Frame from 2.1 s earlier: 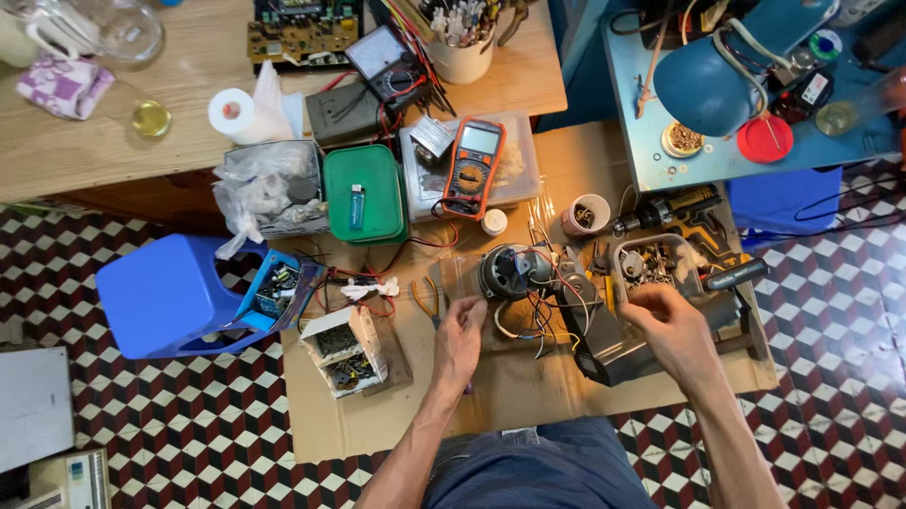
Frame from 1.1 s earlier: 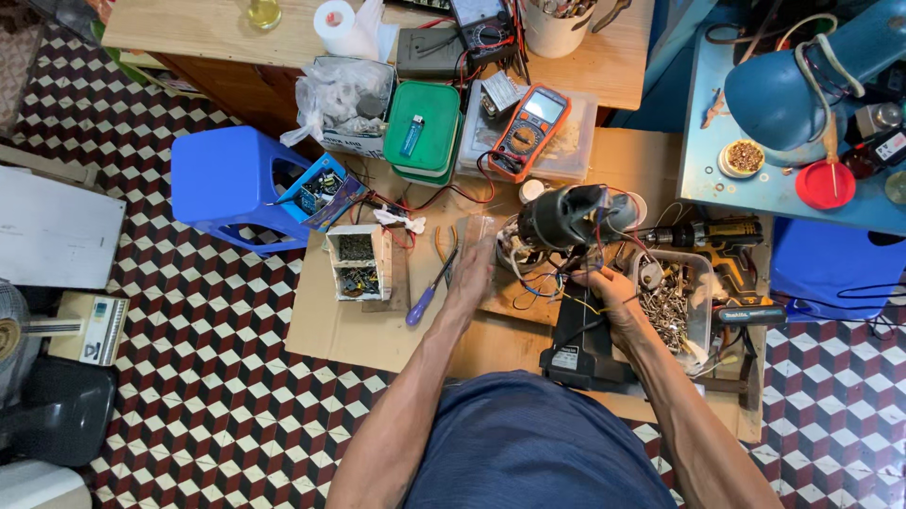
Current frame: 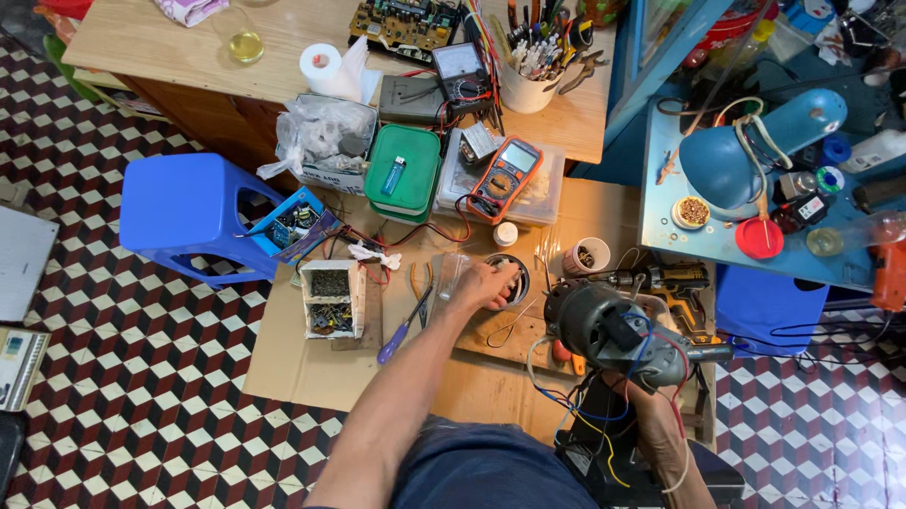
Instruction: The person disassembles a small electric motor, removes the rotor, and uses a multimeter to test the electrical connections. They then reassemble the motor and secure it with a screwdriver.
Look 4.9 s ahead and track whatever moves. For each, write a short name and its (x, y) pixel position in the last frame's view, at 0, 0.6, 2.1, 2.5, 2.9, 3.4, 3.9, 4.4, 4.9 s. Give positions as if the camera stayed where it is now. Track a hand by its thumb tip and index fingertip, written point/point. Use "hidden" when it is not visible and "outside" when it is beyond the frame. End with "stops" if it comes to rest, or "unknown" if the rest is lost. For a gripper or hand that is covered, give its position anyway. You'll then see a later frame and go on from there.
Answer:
electric fan motor with attached dark stand: (595, 322) (522, 319) (523, 287) (531, 288) (530, 302) (549, 304) (559, 304) (556, 304) (567, 305)
left hand: (512, 262)/(507, 279) (535, 338)/(527, 297) (538, 290)/(503, 286) (513, 277)/(487, 273) (519, 245)/(524, 251) (546, 252)/(541, 257) (550, 251)/(553, 257) (550, 252)/(548, 259) (550, 288)/(523, 288)
right hand: (615, 377)/(617, 358) (567, 353)/(594, 327) (561, 306)/(578, 271) (577, 287)/(597, 265) (597, 391)/(610, 379) outside (562, 497)/(570, 498) (559, 490)/(566, 493) (619, 443)/(629, 433)

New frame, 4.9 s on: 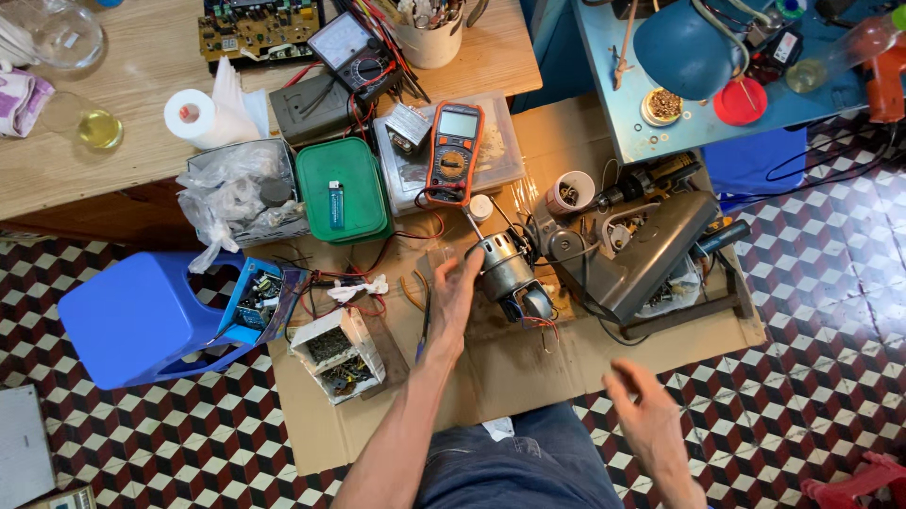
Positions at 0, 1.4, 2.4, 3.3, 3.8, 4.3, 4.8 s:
electric fan motor with attached dark stand: (505, 267) (501, 332) (559, 395) (552, 390) (533, 377) (501, 357) (499, 355)
left hand: (478, 260)/(457, 264) (515, 393)/(511, 295) (552, 446)/(578, 350) (571, 432)/(572, 352) (549, 418)/(546, 338) (527, 407)/(515, 326) (518, 402)/(508, 319)
right hand: (611, 385)/(620, 366) (469, 377)/(496, 335) (653, 403)/(638, 387) (627, 367)/(632, 404) (624, 366)/(608, 363) (600, 310)/(598, 354) (600, 326)/(604, 349)

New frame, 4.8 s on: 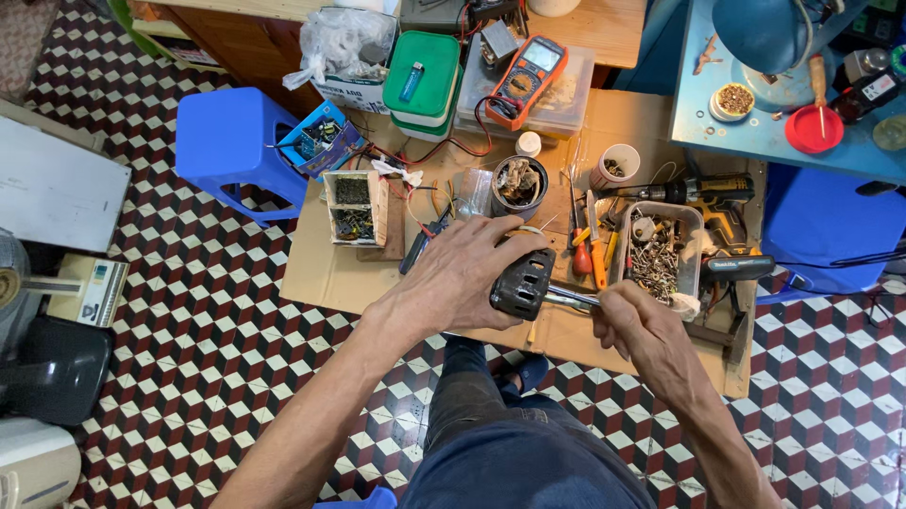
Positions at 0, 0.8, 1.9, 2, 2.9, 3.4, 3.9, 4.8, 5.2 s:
electric fan motor with attached dark stand: (518, 281) (518, 270) (511, 264) (513, 262) (492, 251) (482, 239) (478, 236) (448, 229) (445, 228)
left hand: (516, 319)/(542, 239) (520, 312)/(533, 225) (522, 306)/(522, 224) (522, 304)/(523, 221) (500, 300)/(486, 196) (482, 272)/(471, 211) (467, 265)/(463, 253) (427, 254)/(419, 237) (420, 248)/(416, 233)
right hand: (618, 303)/(611, 332) (610, 273)/(598, 305) (604, 253)/(598, 294) (603, 250)/(601, 299) (587, 258)/(586, 289) (588, 233)/(585, 274) (580, 237)/(571, 275) (529, 272)/(523, 311) (529, 271)/(521, 308)

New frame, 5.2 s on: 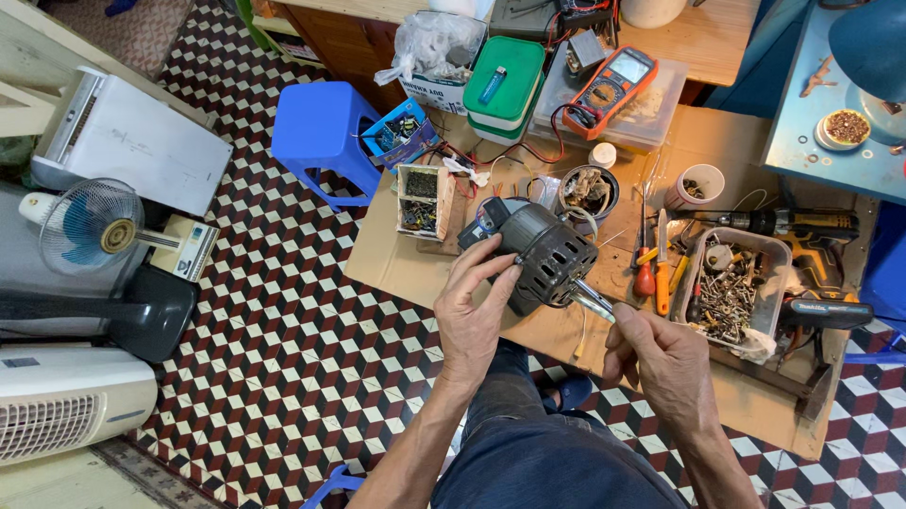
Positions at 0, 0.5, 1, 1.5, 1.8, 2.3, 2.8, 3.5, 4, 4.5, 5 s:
electric fan motor with attached dark stand: (542, 257) (537, 267) (548, 270) (567, 277) (570, 261) (577, 240) (585, 242) (600, 245) (597, 241) (582, 241) (586, 231)
hammer with brown wooden handle: (762, 375) (762, 375) (762, 375) (762, 375) (749, 377) (812, 439) (685, 296) (708, 292) (686, 296) (769, 319) (742, 282)
left hand: (516, 275)/(513, 260) (503, 285)/(501, 268) (539, 305)/(511, 246) (559, 337)/(574, 228) (564, 317)/(579, 215) (585, 288)/(576, 189) (609, 299)/(588, 183) (615, 305)/(598, 185) (617, 298)/(599, 182) (599, 293)/(591, 189) (604, 284)/(588, 171)
right hand: (625, 313)/(610, 349) (606, 330)/(588, 364) (617, 332)/(600, 363) (792, 391)/(762, 391) (788, 366)/(774, 380) (830, 389)/(841, 398) (689, 305)/(679, 265) (697, 284)/(682, 271) (673, 302)/(666, 261) (766, 322)/(782, 301) (675, 298)/(671, 281)

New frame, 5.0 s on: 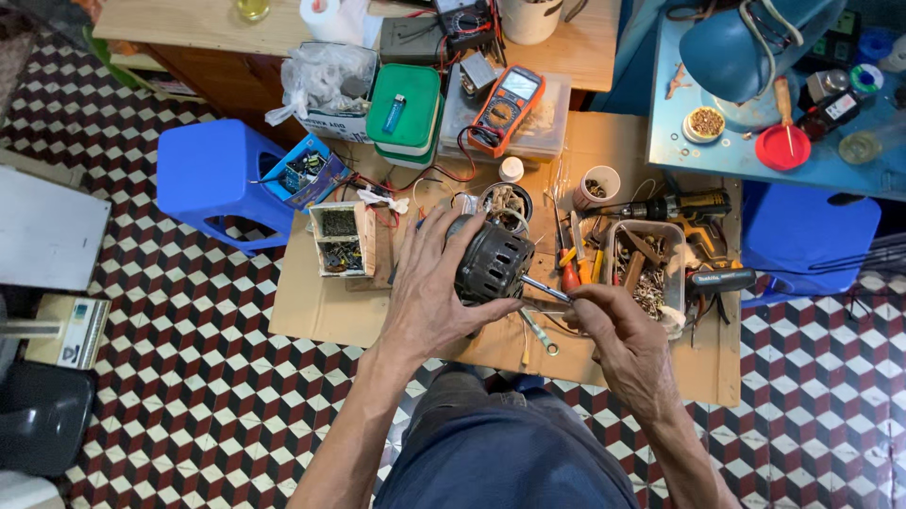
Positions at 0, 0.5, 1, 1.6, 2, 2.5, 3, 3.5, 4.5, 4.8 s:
electric fan motor with attached dark stand: (490, 262) (503, 260) (508, 266) (509, 277) (500, 276) (517, 284) (520, 255) (544, 244) (515, 249) (516, 254)
hammer with brown wooden handle: (633, 274) (633, 274) (633, 274) (633, 274) (633, 274) (634, 298) (688, 309) (605, 343) (671, 281) (645, 274)
left hand: (514, 309)/(479, 209) (525, 309)/(493, 212) (529, 318)/(499, 216) (524, 335)/(501, 233) (497, 326)/(504, 226) (521, 332)/(526, 236) (516, 307)/(523, 208) (533, 293)/(542, 196) (514, 297)/(516, 204) (511, 304)/(516, 208)
right hand: (577, 309)/(571, 292) (598, 297)/(590, 302) (591, 315)/(591, 314) (588, 328)/(587, 351) (586, 326)/(582, 340) (645, 274)/(671, 280) (677, 291)/(682, 293) (611, 350)/(593, 297) (660, 296)/(674, 284) (658, 288)/(643, 275)

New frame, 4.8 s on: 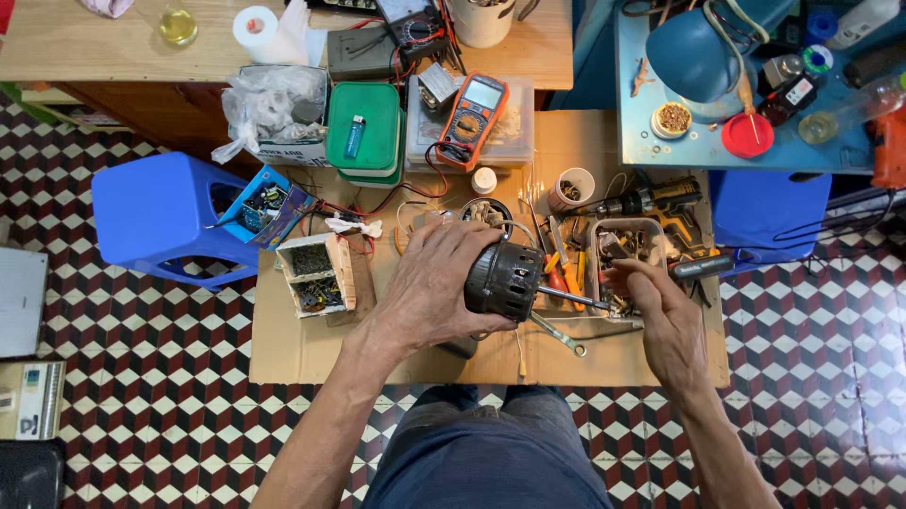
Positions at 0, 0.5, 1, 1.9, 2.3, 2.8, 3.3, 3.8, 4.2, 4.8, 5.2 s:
electric fan motor with attached dark stand: (503, 280) (505, 290) (504, 294) (504, 291) (505, 290) (500, 283) (494, 276) (492, 274) (491, 274) (486, 267) (486, 279)
left hand: (503, 330)/(497, 235) (504, 340)/(501, 244) (505, 343)/(500, 250) (505, 342)/(500, 248) (507, 341)/(502, 246) (501, 333)/(496, 241) (495, 326)/(488, 233) (490, 323)/(482, 228) (491, 321)/(482, 231) (490, 311)/(470, 221) (492, 324)/(479, 234)
right hand: (642, 289)/(624, 276) (581, 320)/(580, 308) (590, 317)/(585, 322) (600, 298)/(592, 343) (626, 306)/(598, 315) (602, 293)/(603, 350) (580, 309)/(580, 296) (618, 280)/(586, 317) (591, 290)/(586, 318) (599, 264)/(598, 319) (573, 285)/(572, 313)

